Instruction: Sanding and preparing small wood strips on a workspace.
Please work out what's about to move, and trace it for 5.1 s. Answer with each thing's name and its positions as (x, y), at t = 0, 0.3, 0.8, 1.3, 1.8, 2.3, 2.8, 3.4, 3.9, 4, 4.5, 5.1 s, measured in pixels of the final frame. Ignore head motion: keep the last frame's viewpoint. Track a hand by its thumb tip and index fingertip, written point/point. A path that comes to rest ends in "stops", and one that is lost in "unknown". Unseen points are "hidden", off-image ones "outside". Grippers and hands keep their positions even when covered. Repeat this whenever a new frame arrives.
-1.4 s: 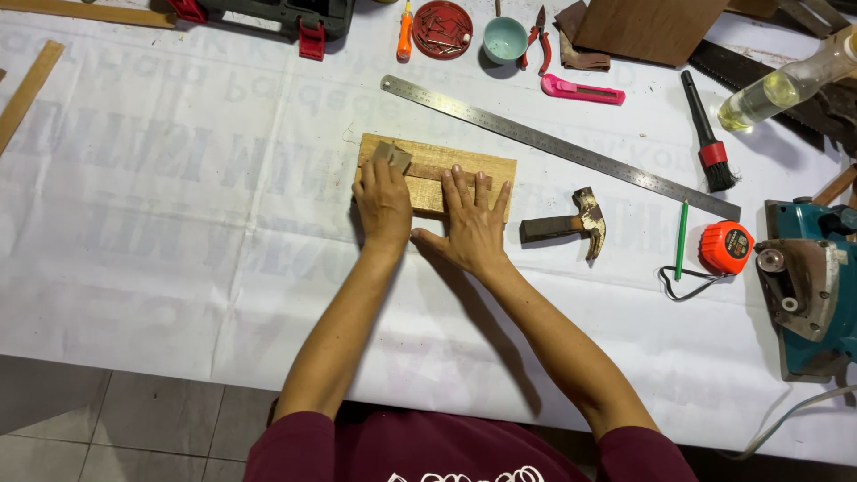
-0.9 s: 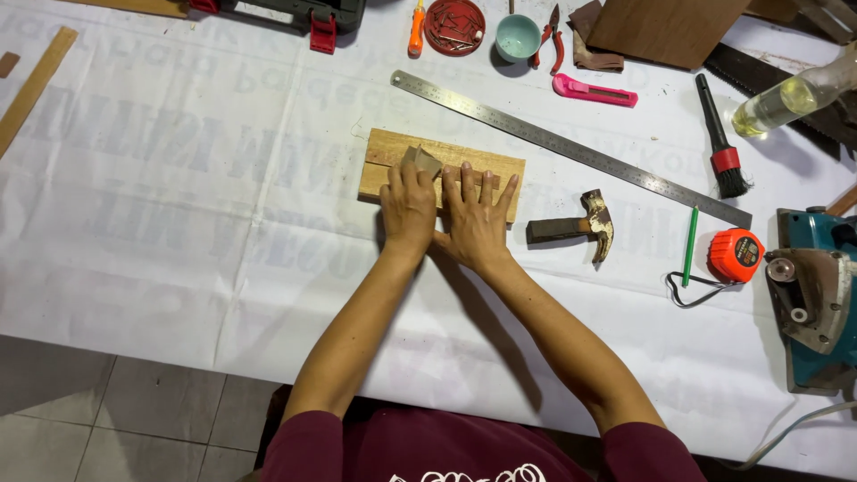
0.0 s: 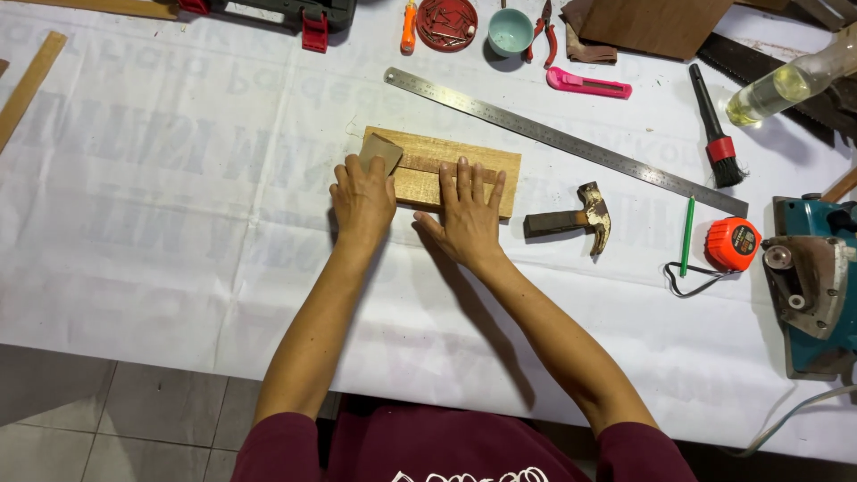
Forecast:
folded sandpaper piece: (380, 154) (386, 153) (411, 163) (396, 151) (417, 157) (404, 139) (517, 152) (598, 172) (595, 170) (594, 169) (553, 164) (553, 164)
left hand: (390, 181)/(376, 164) (394, 184)/(385, 159) (407, 188)/(406, 174) (399, 172)/(392, 164) (414, 182)/(412, 171) (399, 161)/(398, 150) (503, 173)/(512, 153) (583, 184)/(588, 181) (577, 185)/(587, 181) (579, 193)/(590, 173) (472, 179)/(477, 162) (425, 188)/(433, 174)
right hand: (416, 215)/(446, 163) (408, 213)/(430, 164) (433, 200)/(430, 167) (439, 181)/(432, 157) (436, 188)/(429, 169) (441, 189)/(432, 163) (513, 185)/(532, 158) (599, 198)/(603, 190) (593, 196)/(596, 192) (587, 196)/(591, 186) (488, 193)/(490, 175) (463, 198)/(455, 176)

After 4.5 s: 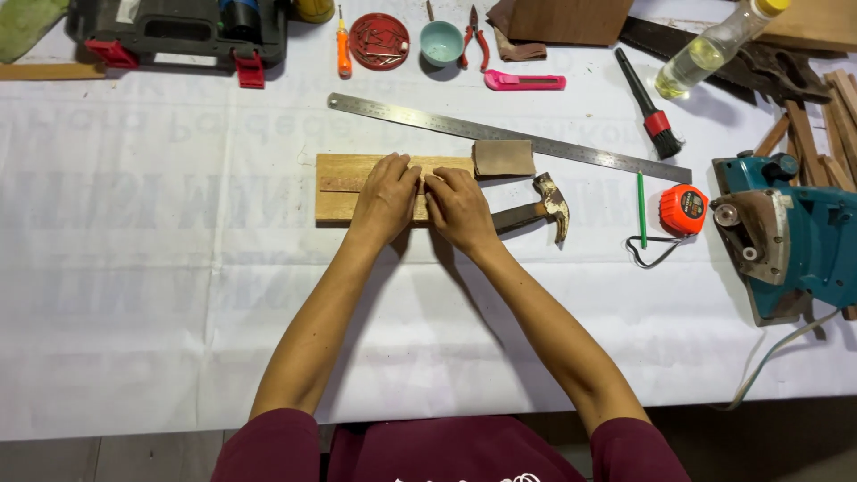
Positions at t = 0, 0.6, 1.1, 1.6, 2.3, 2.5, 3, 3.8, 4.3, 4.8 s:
short brown wood strip: (391, 185) (381, 193) (326, 209) (179, 273) outside outside outside outside outside hidden
left hand: (413, 184)/(415, 167) (371, 200)/(376, 185) (316, 222)/(317, 204) (170, 285)/(157, 268) outside outside outside (21, 249)/(6, 233) (165, 222)/(147, 199) (353, 223)/(348, 197)
right hand: (429, 195)/(428, 178) (409, 204)/(396, 183) (353, 216)/(336, 199) (198, 266)/(158, 267) outside outside outside (35, 241)/outside (180, 225)/(140, 193) (363, 232)/(355, 193)

